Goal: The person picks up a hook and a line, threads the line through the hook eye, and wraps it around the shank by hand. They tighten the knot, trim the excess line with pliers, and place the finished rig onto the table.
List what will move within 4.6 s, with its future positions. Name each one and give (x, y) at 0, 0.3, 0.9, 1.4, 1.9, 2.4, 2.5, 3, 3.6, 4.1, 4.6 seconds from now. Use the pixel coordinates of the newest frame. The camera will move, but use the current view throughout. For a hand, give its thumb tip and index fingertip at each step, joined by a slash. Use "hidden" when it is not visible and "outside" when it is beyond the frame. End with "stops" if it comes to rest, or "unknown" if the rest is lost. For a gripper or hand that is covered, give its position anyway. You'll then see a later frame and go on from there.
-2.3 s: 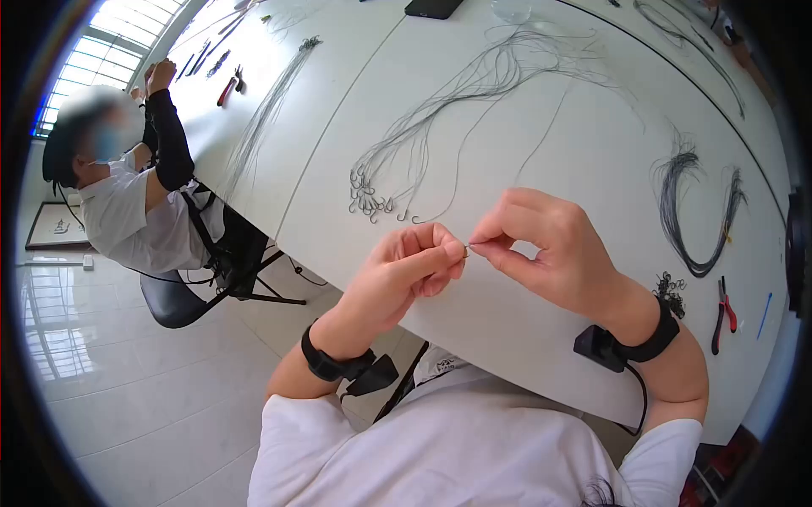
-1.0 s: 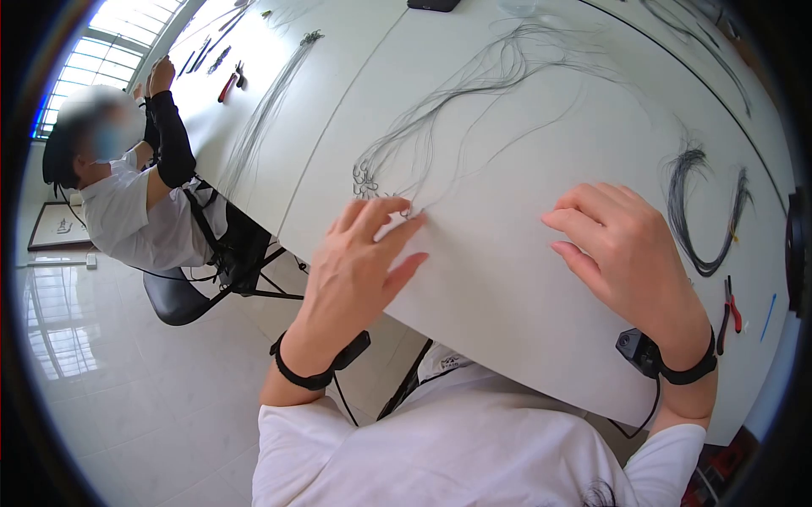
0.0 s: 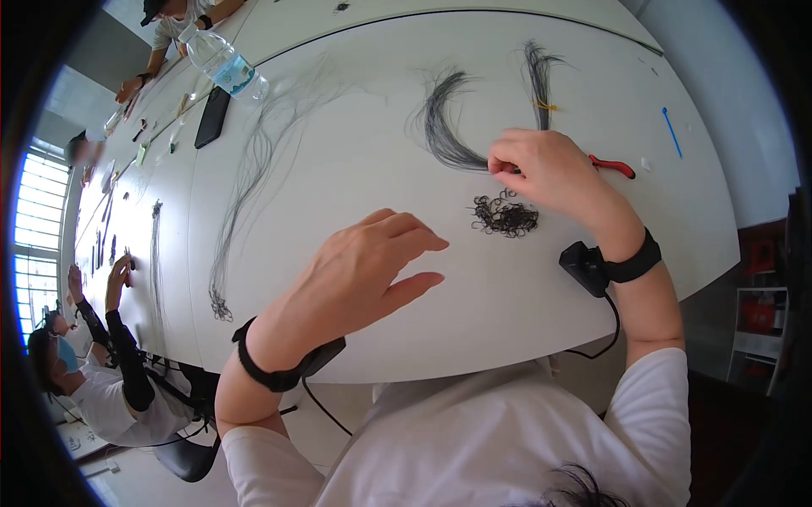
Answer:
single thin gray fishing line: hidden (490, 167) (430, 273) (456, 355) (472, 211) (410, 220) (384, 229) (278, 254) (278, 241) stops
left hand: (431, 280)/(437, 248) (456, 219)/(458, 220) (440, 187)/(449, 201) (455, 224)/(460, 240) (445, 241)/(446, 252) (221, 285)/(226, 290) (274, 258)/(267, 236) (471, 223)/(467, 216) (465, 216)/(462, 218) stops
right hand: (506, 172)/(509, 170) (503, 176)/(508, 174) (434, 356)/(436, 348) (482, 189)/(470, 163) (522, 173)/(534, 172) (530, 174)/(537, 177) (522, 188)/(529, 189) (501, 226)/(514, 223) (494, 227)/(506, 214) (528, 180)/(534, 177) (525, 190)/(531, 186)

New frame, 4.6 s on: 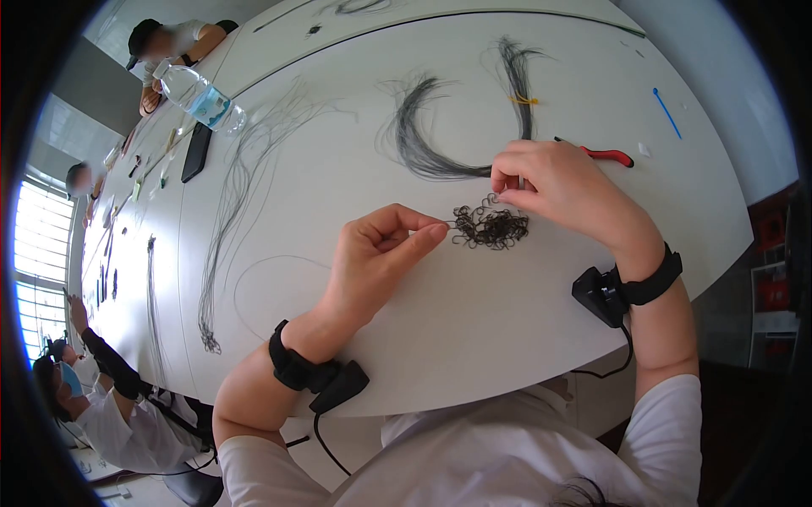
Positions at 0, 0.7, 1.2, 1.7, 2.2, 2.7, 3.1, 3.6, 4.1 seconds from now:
single thin gray fishing line: (247, 269) (239, 277) (236, 281) (237, 283) stops
small dark fishing hook: (496, 196) (451, 224) (441, 221) (444, 223) (449, 228) (451, 229) (446, 226) stops
right hand: (509, 192)/(515, 187) (460, 235)/(465, 234) (458, 230)/(472, 226) (473, 228)/(482, 227) (466, 235)/(477, 232) (470, 234)/(478, 230) (466, 231)/(473, 223) stops

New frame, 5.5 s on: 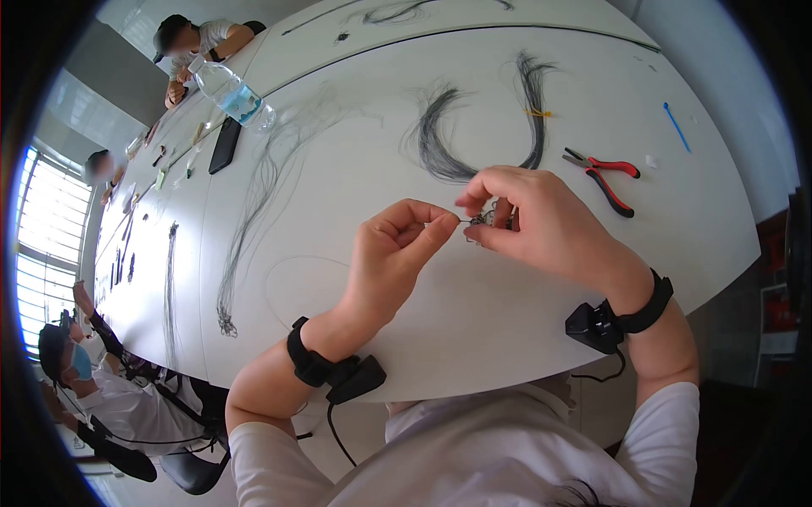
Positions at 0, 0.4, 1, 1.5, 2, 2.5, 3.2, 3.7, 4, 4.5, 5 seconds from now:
single thin gray fishing line: (274, 269) (434, 272) (611, 133) (470, 266) (458, 273) stops
small dark fishing hook: (461, 221) (470, 163) (426, 202) (444, 222) (451, 229) (447, 230) (463, 244) (461, 248) (455, 237) stops
left hand: (448, 221)/(449, 225) (445, 163)/(452, 167) (415, 200)/(418, 206) (432, 219)/(434, 224) (435, 230)/(438, 233) (433, 227)/(435, 232) (449, 246)/(445, 249) (450, 249)/(443, 251) (442, 242)/(440, 243) stops
right hand: (481, 232)/(480, 215) (449, 283)/(437, 276) (720, 80)/(716, 75) (523, 167)/(529, 154) (469, 231)/(485, 229) (488, 213)/(477, 200) (474, 228)/(470, 210) (474, 240)/(470, 220) (480, 231)/(490, 225) stops

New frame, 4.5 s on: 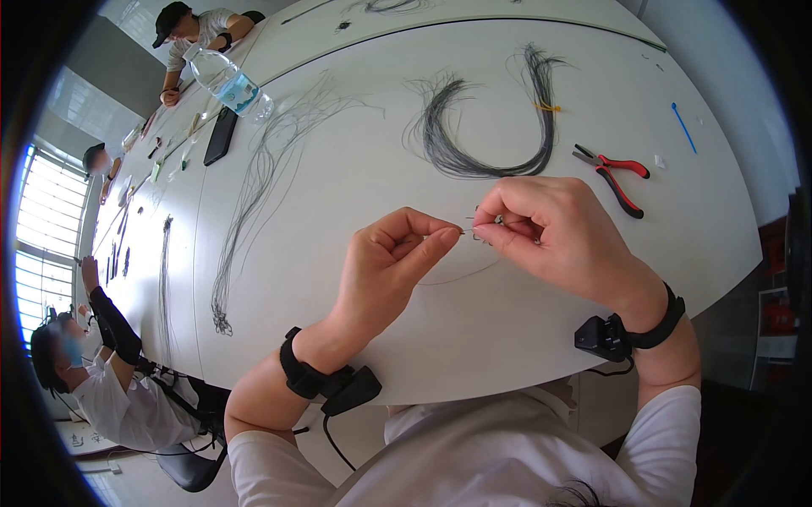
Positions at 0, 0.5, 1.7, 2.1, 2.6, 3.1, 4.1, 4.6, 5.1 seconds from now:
single thin gray fishing line: (469, 275) (469, 278) (507, 280) (509, 285) (510, 287) (507, 289) (471, 284) stops
small dark fishing hook: (462, 232) (461, 234) (492, 272) (494, 275) (493, 277) (493, 277) (476, 258) (463, 239) (464, 238)
left hand: (448, 231)/(447, 234) (447, 235)/(450, 237) (475, 272)/(470, 271) (479, 274)/(473, 273) (475, 280)/(472, 277) (479, 277)/(474, 276) (464, 265)/(460, 268) (452, 240)/(451, 245) (450, 238)/(450, 237)
right hand: (488, 234)/(499, 225) (490, 235)/(500, 230) (499, 220)/(496, 209) (500, 233)/(502, 230) (493, 230)/(487, 216) (489, 238)/(482, 221) (489, 244)/(483, 225) (496, 231)/(510, 227) (492, 233)/(507, 231)

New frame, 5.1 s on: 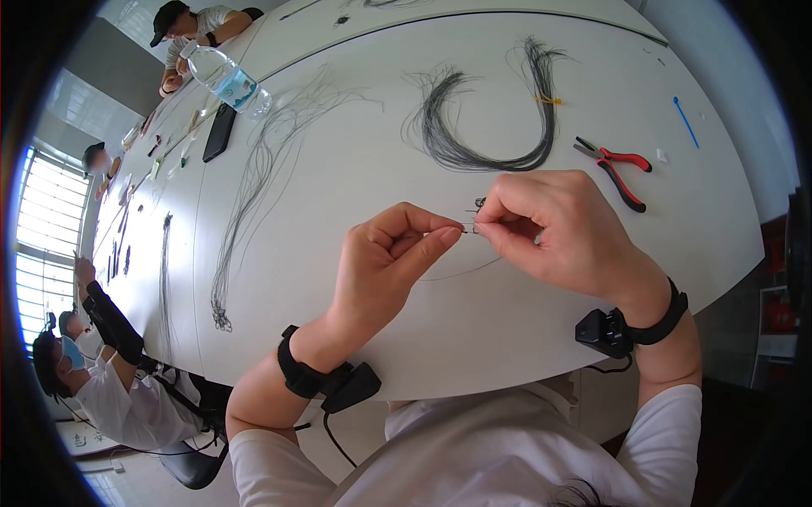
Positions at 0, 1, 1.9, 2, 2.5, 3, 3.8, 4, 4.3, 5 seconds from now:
single thin gray fishing line: (469, 271) (469, 272) (466, 272) (464, 273) (460, 276) (463, 276) (477, 272) (477, 264) (476, 256) (482, 253)
small dark fishing hook: (463, 231) (463, 230) (461, 232) (460, 231) (461, 228) (464, 230) (458, 226) (455, 227) (453, 224) (455, 216)
right hand: (492, 225)/(507, 223) (499, 221)/(512, 220) (492, 215)/(491, 196) (493, 223)/(486, 192) (477, 234)/(491, 231) (488, 233)/(495, 228) (492, 234)/(489, 208) (505, 228)/(502, 202) (513, 215)/(520, 198) (514, 208)/(527, 204)

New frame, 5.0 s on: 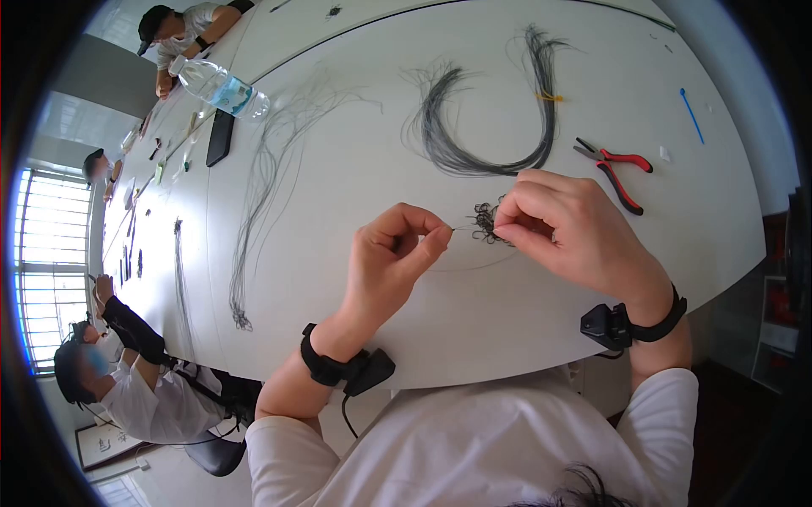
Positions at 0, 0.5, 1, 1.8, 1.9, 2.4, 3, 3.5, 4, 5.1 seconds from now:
single thin gray fishing line: (477, 267) (490, 248) (476, 252) (452, 245) (448, 245) (450, 246) (447, 249) (444, 249) (449, 245) (465, 260)
small dark fishing hook: (453, 229) (467, 213) (461, 225) (439, 210) (435, 206) (436, 204) (440, 206) (439, 205) (441, 207) (454, 231)
left hand: (445, 233)/(438, 234) (456, 216)/(450, 216) (452, 227)/(447, 228) (429, 211)/(422, 214) (423, 211)/(417, 214) (419, 211)/(413, 210) (420, 213)/(416, 212) (421, 214)/(417, 212) (430, 215)/(422, 213) (447, 238)/(439, 236)
right hand: (507, 227)/(519, 224) (529, 201)/(547, 198) (513, 191)/(526, 186) (474, 231)/(485, 229) (468, 236)/(479, 234) (462, 232)/(466, 217) (450, 236)/(459, 230) (452, 229)/(451, 228) (456, 236)/(460, 234) (459, 224)/(463, 226)

